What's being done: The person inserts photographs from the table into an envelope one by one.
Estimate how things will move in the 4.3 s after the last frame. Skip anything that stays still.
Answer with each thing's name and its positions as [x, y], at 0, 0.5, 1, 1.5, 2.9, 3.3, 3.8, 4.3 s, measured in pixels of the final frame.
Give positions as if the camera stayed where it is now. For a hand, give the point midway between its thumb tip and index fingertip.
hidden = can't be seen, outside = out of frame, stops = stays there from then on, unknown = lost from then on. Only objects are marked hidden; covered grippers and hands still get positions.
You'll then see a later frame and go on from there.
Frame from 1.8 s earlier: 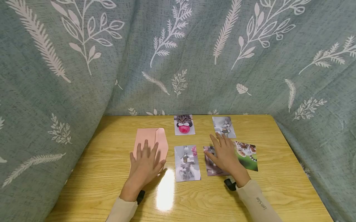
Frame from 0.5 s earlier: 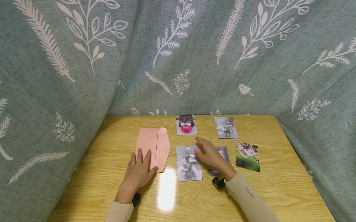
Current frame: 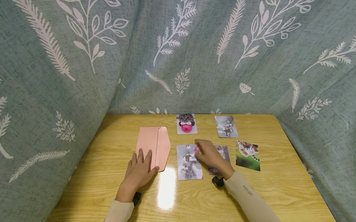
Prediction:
grey cartoon photo with pink corner: [190, 162] [189, 162] [187, 162] [189, 157] [175, 145] [171, 146] [167, 147] [164, 148]
right hand: [190, 146] [190, 148] [191, 148] [192, 142] [179, 130] [174, 131] [170, 133] [164, 133]

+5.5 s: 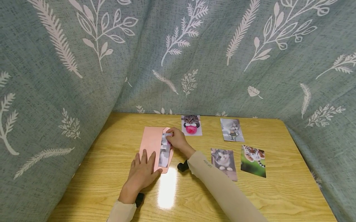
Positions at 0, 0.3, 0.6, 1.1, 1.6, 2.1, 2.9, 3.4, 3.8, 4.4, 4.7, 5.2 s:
right hand: [162, 135] [165, 134] [169, 135] [169, 141] [167, 140] [163, 139] [159, 140] [160, 141] [170, 140] [195, 141] [207, 142] [224, 146]

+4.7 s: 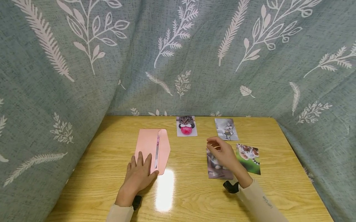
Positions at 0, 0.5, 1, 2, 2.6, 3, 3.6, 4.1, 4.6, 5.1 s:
grey and white cat photo: [219, 165] [219, 165] [219, 165] [220, 163] [219, 158] [213, 155] [197, 146] [181, 143] [173, 144] [168, 147]
right hand: [202, 142] [219, 145] [221, 151] [222, 150] [222, 145] [217, 141] [202, 133] [186, 131] [178, 132] [173, 134]

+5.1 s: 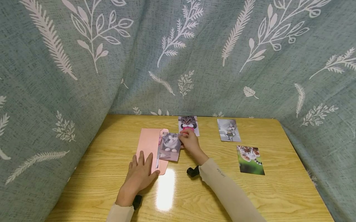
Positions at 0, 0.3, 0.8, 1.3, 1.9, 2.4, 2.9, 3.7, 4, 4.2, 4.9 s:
grey and white cat photo: [170, 147] [168, 148] [166, 149] [164, 150] [163, 150] [162, 150] [163, 151] [163, 151] [162, 151] [161, 151] [159, 152]
right hand: [174, 134] [173, 135] [168, 136] [164, 137] [161, 136] [160, 137] [165, 139] [164, 144] [162, 144] [161, 144] [157, 144]

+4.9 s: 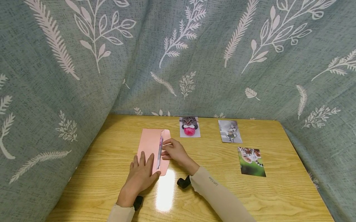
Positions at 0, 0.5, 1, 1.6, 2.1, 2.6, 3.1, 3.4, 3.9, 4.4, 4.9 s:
right hand: [158, 145] [157, 145] [161, 144] [180, 135] [193, 127] [191, 128] [192, 128] [192, 129] [192, 128] [195, 131] [195, 137]

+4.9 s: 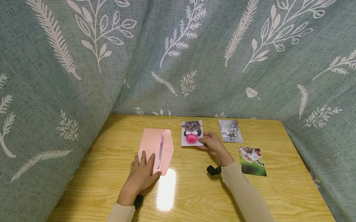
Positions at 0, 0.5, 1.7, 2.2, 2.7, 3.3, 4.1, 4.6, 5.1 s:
photo of tabby cat with pink rose: [192, 133] [186, 140] [172, 146] [170, 146] [168, 146] [167, 146] [168, 147] [166, 148] [165, 148]
right hand: [195, 137] [188, 143] [174, 149] [171, 149] [168, 149] [165, 148] [173, 145] [170, 145] [167, 146]

